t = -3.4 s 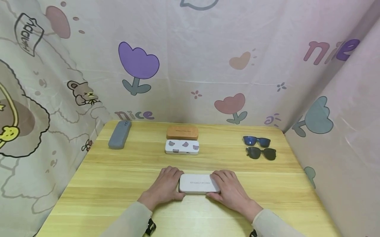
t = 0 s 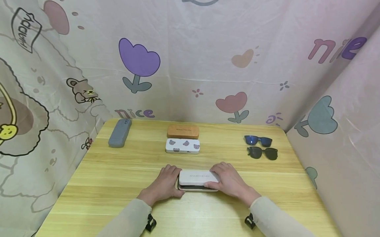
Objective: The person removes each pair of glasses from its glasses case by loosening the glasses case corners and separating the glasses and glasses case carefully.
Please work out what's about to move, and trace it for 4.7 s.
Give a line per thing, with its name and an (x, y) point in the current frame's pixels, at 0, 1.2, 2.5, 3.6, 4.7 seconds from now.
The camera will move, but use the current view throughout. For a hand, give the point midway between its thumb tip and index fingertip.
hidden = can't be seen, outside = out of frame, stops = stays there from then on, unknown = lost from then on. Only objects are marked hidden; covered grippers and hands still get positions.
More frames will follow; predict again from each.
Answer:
right hand: (204, 179) (213, 176) (208, 179) (195, 177) (196, 180)

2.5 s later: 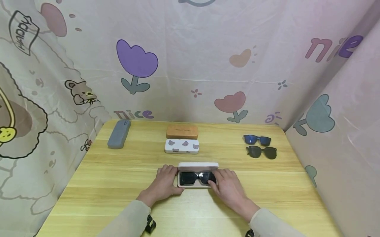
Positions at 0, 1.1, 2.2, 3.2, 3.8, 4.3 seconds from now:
black rectangular sunglasses: (198, 178) (197, 177) (196, 179) (203, 180) (222, 178) (248, 171)
right hand: (207, 178) (194, 177) (195, 180) (203, 182) (223, 182) (248, 174)

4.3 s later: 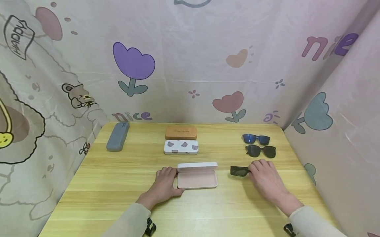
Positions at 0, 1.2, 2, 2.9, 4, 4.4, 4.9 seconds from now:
black rectangular sunglasses: (247, 171) (268, 162) stops
right hand: (248, 174) (270, 162) (270, 163) (227, 161) (209, 167) (209, 169) (209, 170)

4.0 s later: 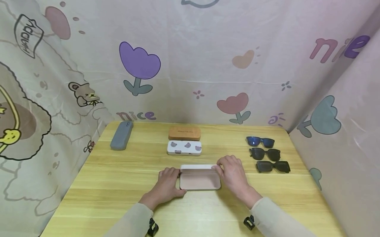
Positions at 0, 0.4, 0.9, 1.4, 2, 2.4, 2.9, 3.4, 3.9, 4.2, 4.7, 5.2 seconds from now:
plain white glasses case: (200, 178) (200, 178) (200, 178) (200, 180) (200, 180) (200, 180) (199, 181) (194, 177) (186, 168) (185, 164) stops
left hand: (179, 184) (180, 184) (180, 184) (179, 184) (180, 184) (180, 183) (185, 189) (184, 195) (175, 182) (174, 178) stops
right hand: (212, 168) (212, 171) (212, 171) (212, 177) (212, 184) (212, 189) (210, 190) (204, 189) (195, 179) (193, 175) stops

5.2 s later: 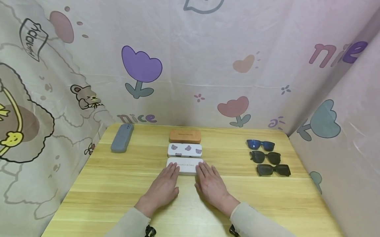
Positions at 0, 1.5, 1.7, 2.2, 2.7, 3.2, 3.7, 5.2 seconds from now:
blue-gray glasses case: (122, 138) (122, 138) (122, 137) (125, 141) (131, 152) (134, 165) (133, 170) (210, 194)
left hand: (174, 179) (125, 140) (124, 142) (127, 148) (132, 164) (134, 171) (140, 174) (213, 211)

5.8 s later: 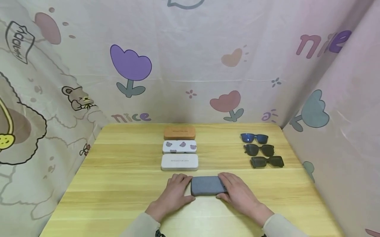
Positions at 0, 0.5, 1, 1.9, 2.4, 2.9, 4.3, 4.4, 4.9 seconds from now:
right hand: (214, 187) (215, 187) (214, 187) (217, 190) (218, 191) (218, 191) (221, 176) (220, 175) (217, 184)

